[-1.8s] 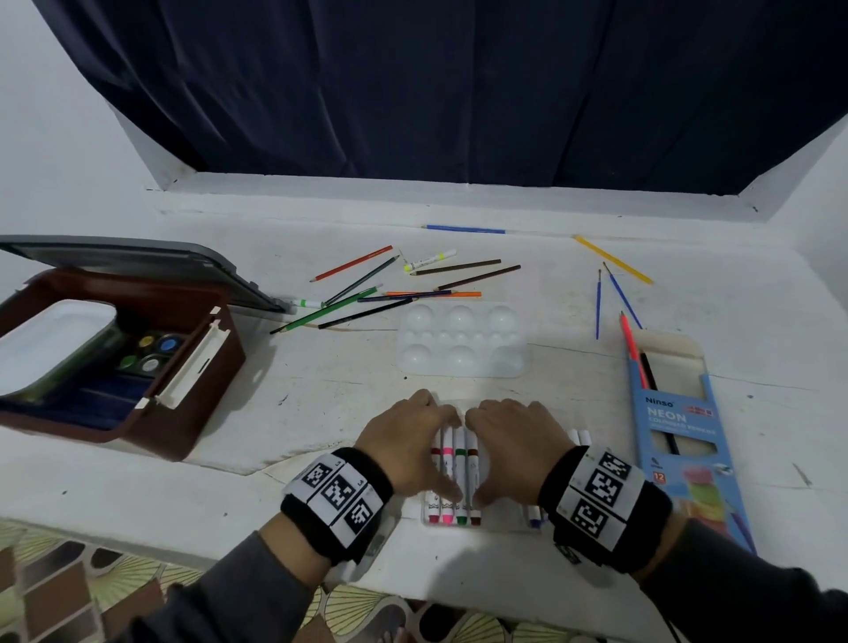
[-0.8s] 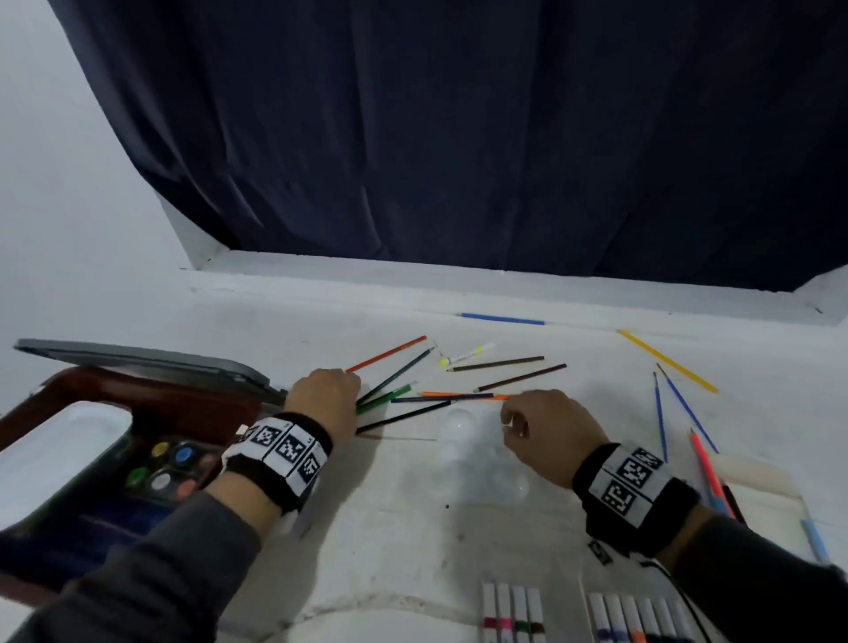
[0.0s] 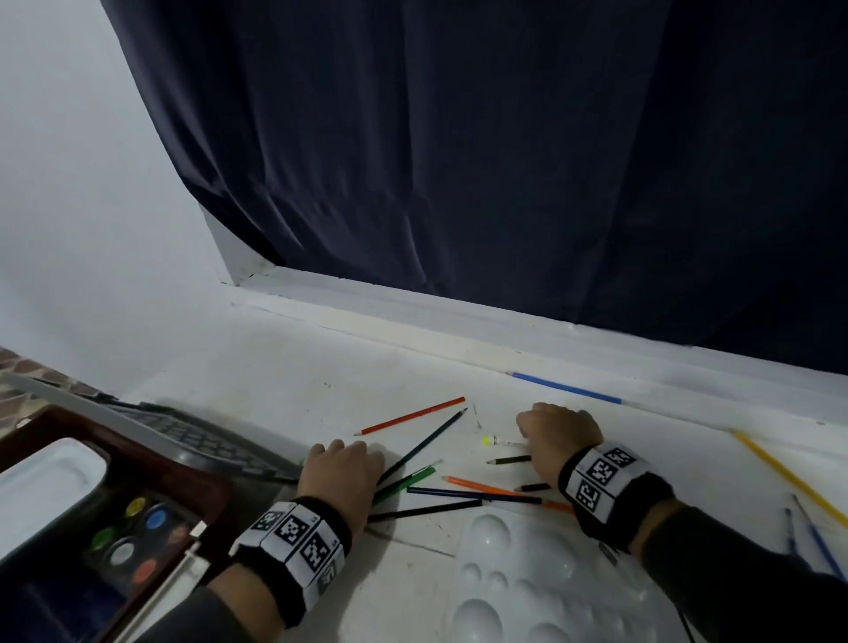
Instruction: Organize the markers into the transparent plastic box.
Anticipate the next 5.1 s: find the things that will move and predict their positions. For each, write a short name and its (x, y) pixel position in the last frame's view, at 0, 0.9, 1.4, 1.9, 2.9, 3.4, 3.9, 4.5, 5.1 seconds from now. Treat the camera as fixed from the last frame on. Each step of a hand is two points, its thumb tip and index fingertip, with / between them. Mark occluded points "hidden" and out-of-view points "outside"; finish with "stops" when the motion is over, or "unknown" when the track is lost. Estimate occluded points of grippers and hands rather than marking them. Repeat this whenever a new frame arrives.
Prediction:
white marker with yellow cap: (506, 441) outside outside outside outside outside outside hidden hidden
left hand: (359, 471)/(373, 457) outside outside outside outside outside outside outside outside
right hand: (544, 434)/(527, 436) outside outside outside outside outside outside outside outside

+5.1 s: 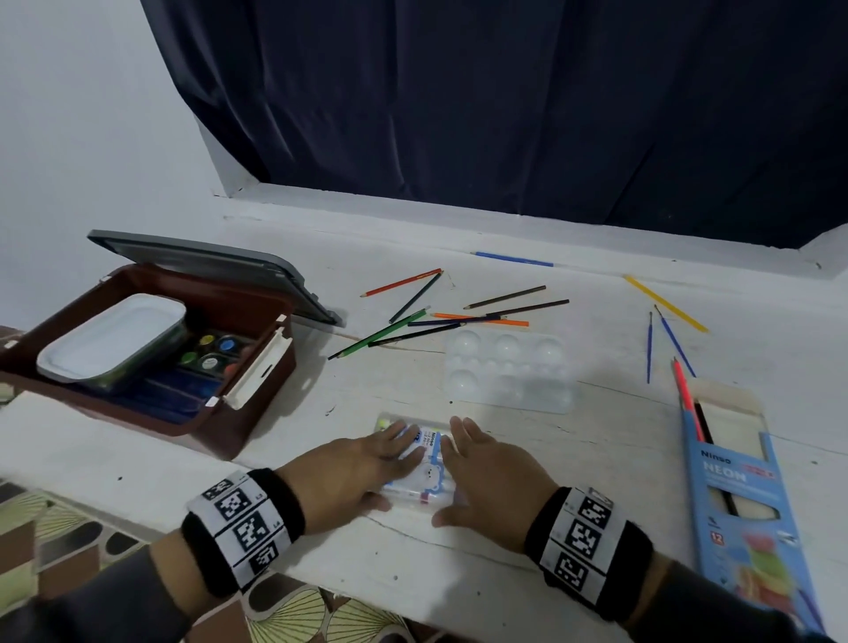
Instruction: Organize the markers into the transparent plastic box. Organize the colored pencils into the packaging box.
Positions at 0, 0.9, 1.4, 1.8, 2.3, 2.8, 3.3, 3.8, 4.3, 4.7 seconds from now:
transparent plastic marker case: (419, 464) (419, 462) (414, 460) (422, 424) (262, 344) (188, 346) (199, 350) (212, 349) stops
blue colored pencil box: (742, 493) (742, 493) (742, 493) (742, 493) (742, 493) (742, 493) (742, 493) (742, 493) (742, 493) (733, 512)
left hand: (390, 495)/(427, 443) (361, 533)/(402, 469) (394, 499)/(420, 443) (402, 453)/(411, 392) (225, 362)/(236, 291) (83, 351)/(131, 310) (87, 341)/(131, 318) (130, 339)/(163, 306) (427, 400)/(437, 379) (665, 456)/(662, 440)
right hand: (432, 513)/(441, 426) (430, 516)/(439, 432) (412, 513)/(424, 409) (418, 480)/(432, 376) (267, 411)/(288, 314) (164, 374)/(213, 330) (186, 376)/(210, 333) (216, 334)/(224, 299) (521, 414)/(527, 377) (728, 445)/(743, 424)

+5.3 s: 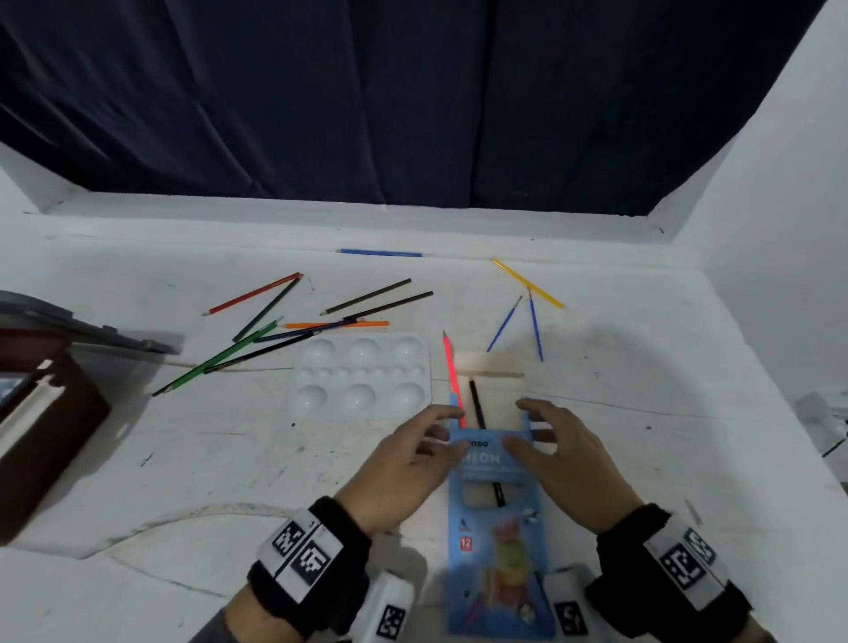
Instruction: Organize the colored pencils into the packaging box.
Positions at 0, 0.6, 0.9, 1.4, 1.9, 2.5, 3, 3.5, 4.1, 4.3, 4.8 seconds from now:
blue colored pencil box: (493, 488) (277, 517) (246, 523) (282, 509) (300, 510) (303, 507) (299, 511) (304, 509) (301, 515) (294, 509) (294, 500)
white paint palette: (360, 375) (360, 375) (350, 376) (370, 419) (327, 411) stops
neon red pencil: (452, 374) (232, 404) (202, 416) (233, 407) (249, 411) (251, 410) (239, 411) (248, 409) (244, 410) (233, 399) (233, 399)
black pencil: (481, 422) (253, 448) (229, 459) (272, 448) (294, 448) stops
left hand: (466, 440)/(472, 415) (241, 460)/(245, 424) (211, 482)/(223, 426) (249, 468)/(256, 416) (257, 438)/(265, 396) (267, 452)/(279, 399) (240, 459)/(282, 399) (266, 457)/(283, 397) (267, 459)/(283, 408) (265, 430)/(279, 400) (256, 348)/(255, 354)
right hand: (501, 434)/(512, 399) (294, 460)/(298, 424) (305, 430)/(317, 385) (390, 421)/(401, 428) (319, 442)/(310, 431) (286, 446)/(294, 405) (281, 449)/(294, 398) (270, 449)/(302, 408) (269, 450)/(304, 418) (279, 422)/(294, 393) (334, 330)/(326, 326)

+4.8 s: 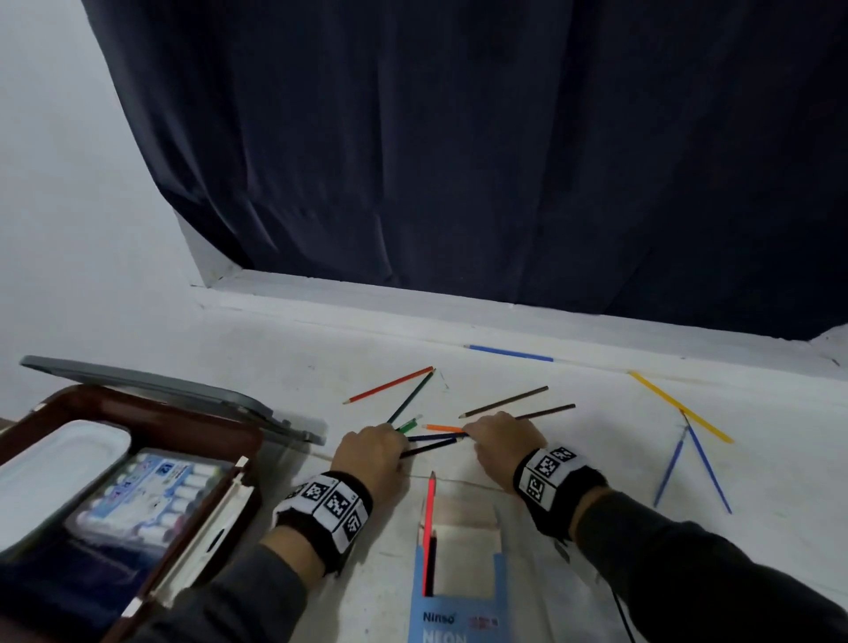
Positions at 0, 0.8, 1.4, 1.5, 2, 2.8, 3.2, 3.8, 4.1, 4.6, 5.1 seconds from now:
black pencil: (421, 449) (408, 445) (456, 512) (457, 515) (446, 520) (435, 543) (437, 575) stops
dark blue pencil: (444, 436) (484, 443) (558, 510) (542, 517) (495, 541) (485, 528) (490, 526) (470, 528) (452, 530) (437, 538) (439, 543)
orange pencil: (453, 430) (484, 436) (496, 440) stops
left hand: (407, 452)/(400, 457) (404, 444)/(413, 425) (459, 521)/(460, 473) (463, 525)/(462, 476) (457, 528)/(458, 472) (442, 579)/(439, 566) (438, 590)/(454, 549) (438, 611)/(441, 523) (438, 627)/(437, 519) (437, 611)/(435, 518) (433, 607)/(432, 519)
right hand: (484, 441)/(469, 433) (512, 448)/(514, 453) (560, 471)/(557, 478) (556, 478)/(551, 480) (504, 510)/(506, 498) (487, 495)/(494, 478) (494, 490)/(501, 481) (477, 494)/(488, 450) (444, 544)/(450, 491) (444, 580)/(443, 553) (449, 580)/(446, 586)

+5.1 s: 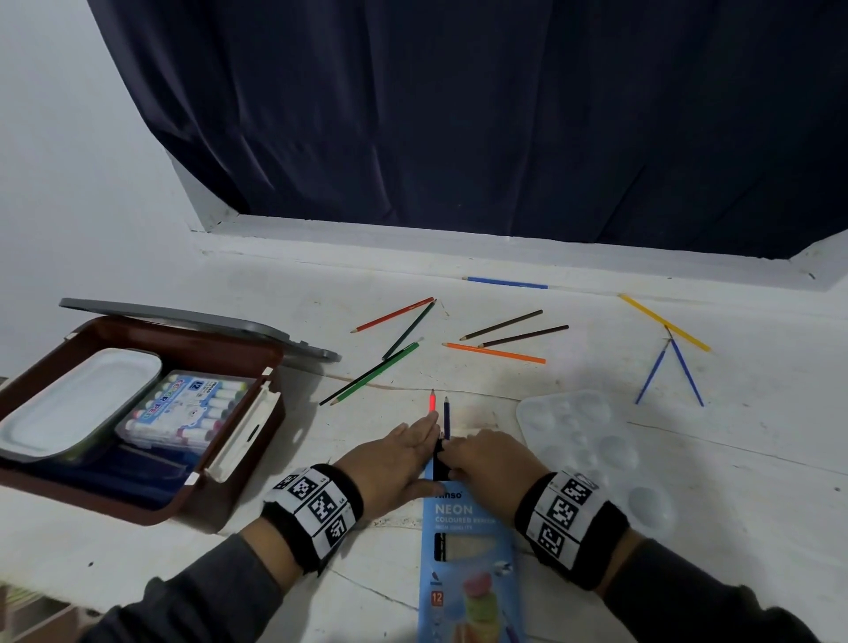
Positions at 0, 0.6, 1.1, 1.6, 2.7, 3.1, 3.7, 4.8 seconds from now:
dark blue pencil: (447, 437) (448, 462) stops
bright green pencil: (375, 374) (375, 374) (375, 374) (389, 359) (390, 389) (417, 407) (451, 424) (453, 462)
orange pencil: (494, 353) (494, 353) (494, 353) (494, 357) (502, 377) (475, 362) (485, 396) (455, 425)
thin black paintbrush: (367, 374) (367, 374) (367, 374) (388, 354) stops
left hand: (443, 487)/(439, 423) (443, 488)/(441, 422) (440, 455)/(445, 412) (366, 397)/(373, 372) (376, 386)/(381, 386) (401, 372)/(414, 384) (468, 398)/(438, 409) (450, 481)/(441, 429)
right hand: (456, 465)/(454, 471) (461, 438)/(446, 433) (470, 419)/(457, 408) (524, 369)/(524, 365) (543, 375)/(537, 375) (512, 397)/(499, 391) (477, 432)/(479, 428) (469, 438)/(454, 420)

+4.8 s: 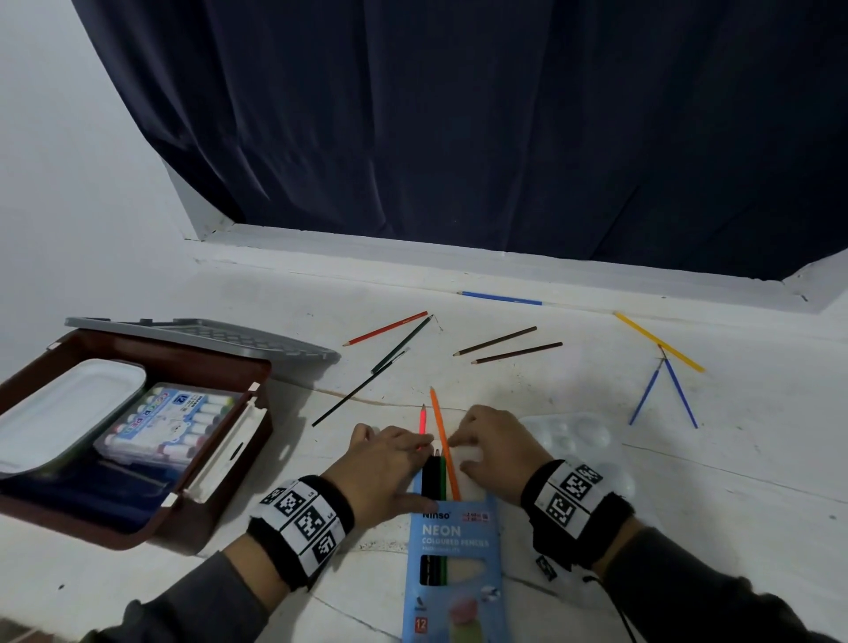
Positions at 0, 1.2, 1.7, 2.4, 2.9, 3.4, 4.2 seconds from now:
orange pencil: (445, 444) (450, 486) (452, 478) stops
dark brown pencil: (517, 353) (517, 353) (519, 351) (508, 370) (513, 356) (497, 390) (471, 430)
dark green pencil: (401, 343) (401, 343) (401, 343) (401, 343) (410, 335) (404, 323) (455, 426)
left hand: (439, 503)/(432, 447) (438, 504)/(434, 447) (441, 502)/(437, 445) (432, 388)/(436, 378) (407, 336)/(397, 341) (395, 333)/(396, 334) (461, 445)/(449, 427)
right hand: (459, 458)/(445, 438) (452, 478)/(451, 465) (491, 382)/(480, 371) (522, 368)/(518, 367) (518, 374)/(520, 377) (496, 382)/(500, 384) (473, 420)/(462, 381)

